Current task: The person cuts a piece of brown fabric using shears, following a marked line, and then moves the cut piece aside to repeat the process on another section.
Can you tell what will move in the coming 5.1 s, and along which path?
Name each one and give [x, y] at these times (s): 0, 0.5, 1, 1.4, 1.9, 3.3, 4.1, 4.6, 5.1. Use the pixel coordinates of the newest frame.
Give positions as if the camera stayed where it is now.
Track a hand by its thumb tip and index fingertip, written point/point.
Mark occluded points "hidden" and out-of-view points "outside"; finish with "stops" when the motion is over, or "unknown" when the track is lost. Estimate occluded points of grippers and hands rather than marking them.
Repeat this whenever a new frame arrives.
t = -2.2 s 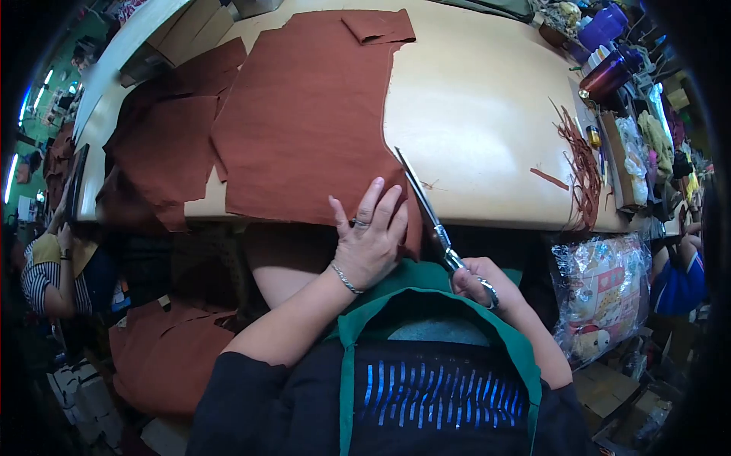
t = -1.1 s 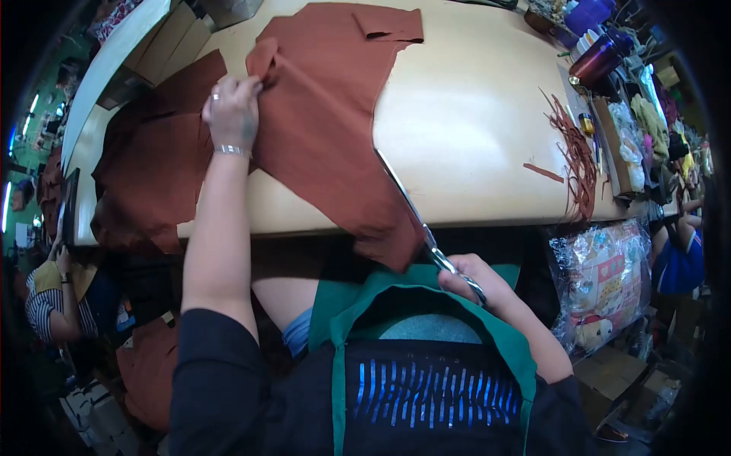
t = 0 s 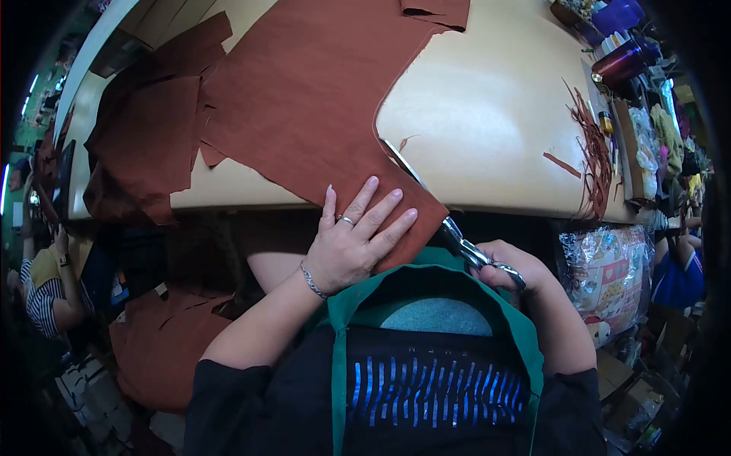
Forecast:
large brown fabric garment panel: [311, 97] [310, 106] [312, 106] [315, 107] [337, 110] hidden [425, 116] [446, 116] [437, 106]
metal tailor's shears: [448, 225] [449, 231] [449, 236] [451, 241] [468, 250] [501, 259] [510, 261] [510, 243] [510, 244]
left hand: [386, 240]/[411, 215] [400, 260]/[415, 226] [397, 257]/[420, 226] [403, 260]/[423, 225] [425, 273]/[444, 228] unknown
right hand: [480, 279]/[478, 277] [468, 260]/[470, 263] [464, 263]/[462, 266] [463, 269]/[464, 270] [471, 279]/[479, 281] [506, 275]/[495, 277] [509, 273]/[494, 276] [508, 287]/[507, 293] [504, 287]/[504, 298]

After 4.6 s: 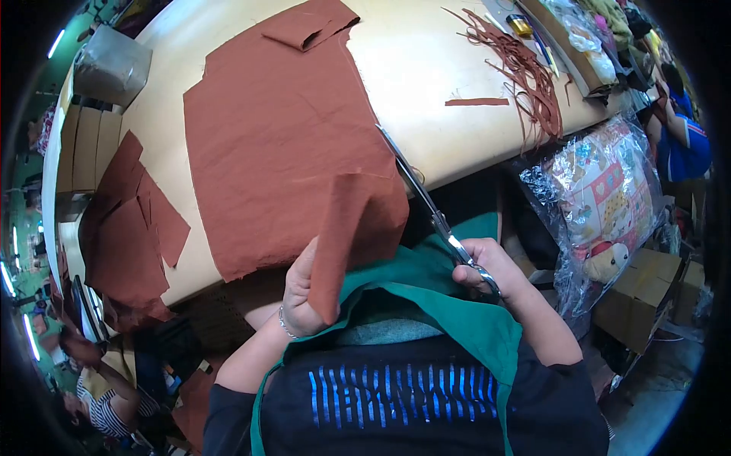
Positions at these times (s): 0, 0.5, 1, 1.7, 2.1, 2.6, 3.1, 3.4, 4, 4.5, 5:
large brown fabric garment panel: [286, 148] [288, 135] [263, 150] [199, 156] [192, 152] [208, 188] [209, 191] [211, 188] [230, 181] [234, 192] [238, 195]
metal tailor's shears: [440, 222] [440, 224] [430, 219] [388, 233] [387, 230] [387, 232] [374, 217] [382, 216] [416, 220] [407, 210] [408, 213]
left hand: [336, 290]/[328, 233] [218, 191]/[235, 150] [203, 204]/[194, 184] [254, 43]/[236, 49] [271, 177]/[244, 134] [326, 232]/[318, 227] [342, 245]/[328, 242] [342, 245]/[327, 242] [355, 245]/[345, 242] [369, 266]/[377, 222] [377, 269]/[358, 266]
right hand: [449, 275]/[464, 273] [442, 277]/[462, 280] [437, 272]/[459, 273] [399, 285]/[432, 282] [399, 281]/[431, 280] [404, 278]/[428, 279] [397, 257]/[419, 259] [400, 263]/[422, 262] [424, 275]/[450, 273] [423, 260]/[441, 259] [423, 267]/[440, 260]

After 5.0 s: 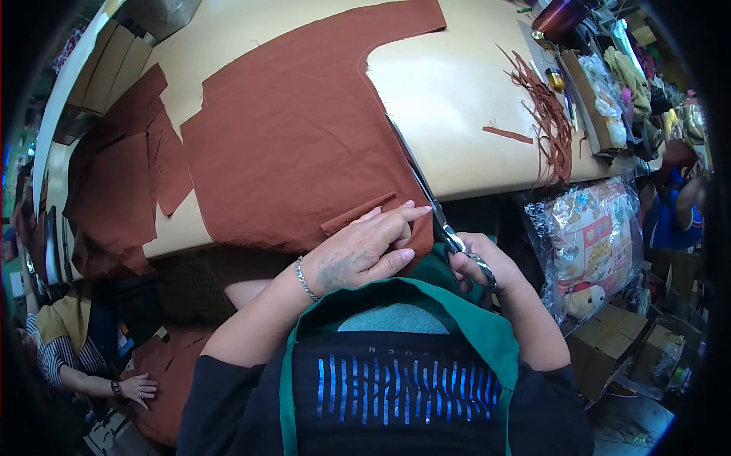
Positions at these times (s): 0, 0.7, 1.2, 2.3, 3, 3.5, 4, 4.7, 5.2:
large brown fabric garment panel: [297, 148] [300, 150] [299, 157] [303, 162] [290, 150] [333, 167] [335, 171] [353, 178] [346, 182]
metal tailor's shears: [439, 214] [443, 219] [441, 211] [440, 201] [451, 212] [452, 212] [454, 215] [470, 240] [464, 218]
left hand: [410, 257]/[389, 251] [411, 261]/[389, 255] [411, 279]/[391, 271] [400, 295]/[417, 272] [352, 218]/[366, 177] [373, 261]/[398, 225] [375, 264]/[398, 229] [382, 255]/[410, 218] [385, 248]/[392, 235]
right hand: [449, 263]/[453, 264] [445, 269]/[456, 273] [446, 256]/[452, 262] [440, 241]/[457, 258] [459, 250]/[474, 264] [473, 254]/[471, 262] [471, 253]/[475, 262] [466, 265]/[474, 274] [480, 249]/[473, 258]

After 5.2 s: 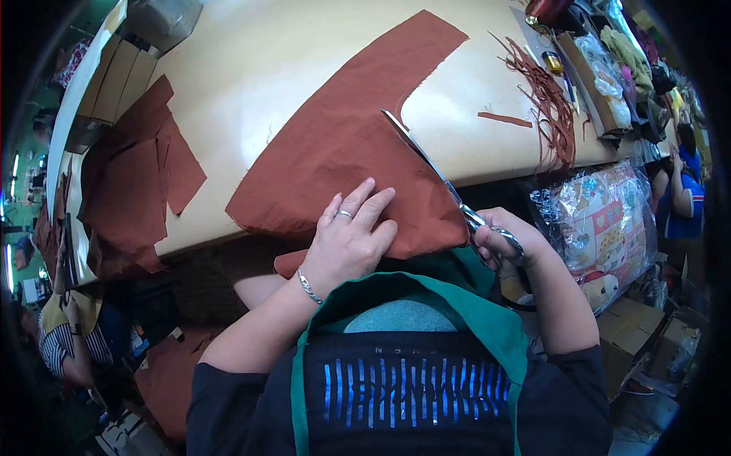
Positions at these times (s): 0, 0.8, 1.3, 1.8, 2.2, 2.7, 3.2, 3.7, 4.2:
large brown fabric garment panel: [337, 171] [368, 174] [384, 180] [397, 182] [412, 181] [398, 157] stops
metal tailor's shears: [460, 203] [482, 238] [494, 243] [493, 243] [496, 248] [477, 213] [475, 203] [476, 211] [482, 220]
left hand: [380, 236]/[387, 222] [398, 235]/[415, 194] [423, 241]/[436, 203] [431, 239]/[444, 212] [431, 291]/[465, 242] [407, 194]/[428, 167] [412, 202]/[432, 177] [409, 198]/[412, 188] [416, 197]/[420, 186]
right hand: [475, 233]/[474, 245] [469, 250]/[478, 262] [484, 253]/[478, 262] [483, 253]/[479, 262] [481, 255]/[480, 262] [485, 248]/[488, 260] [489, 238]/[488, 251] [491, 255]/[498, 263] [499, 276]/[503, 276]

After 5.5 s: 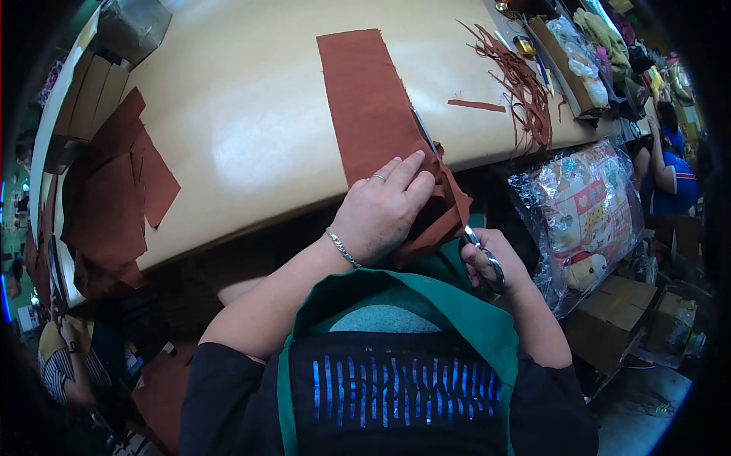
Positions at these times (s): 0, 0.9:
left hand: [406, 196]/[420, 177] [438, 235]/[436, 196]

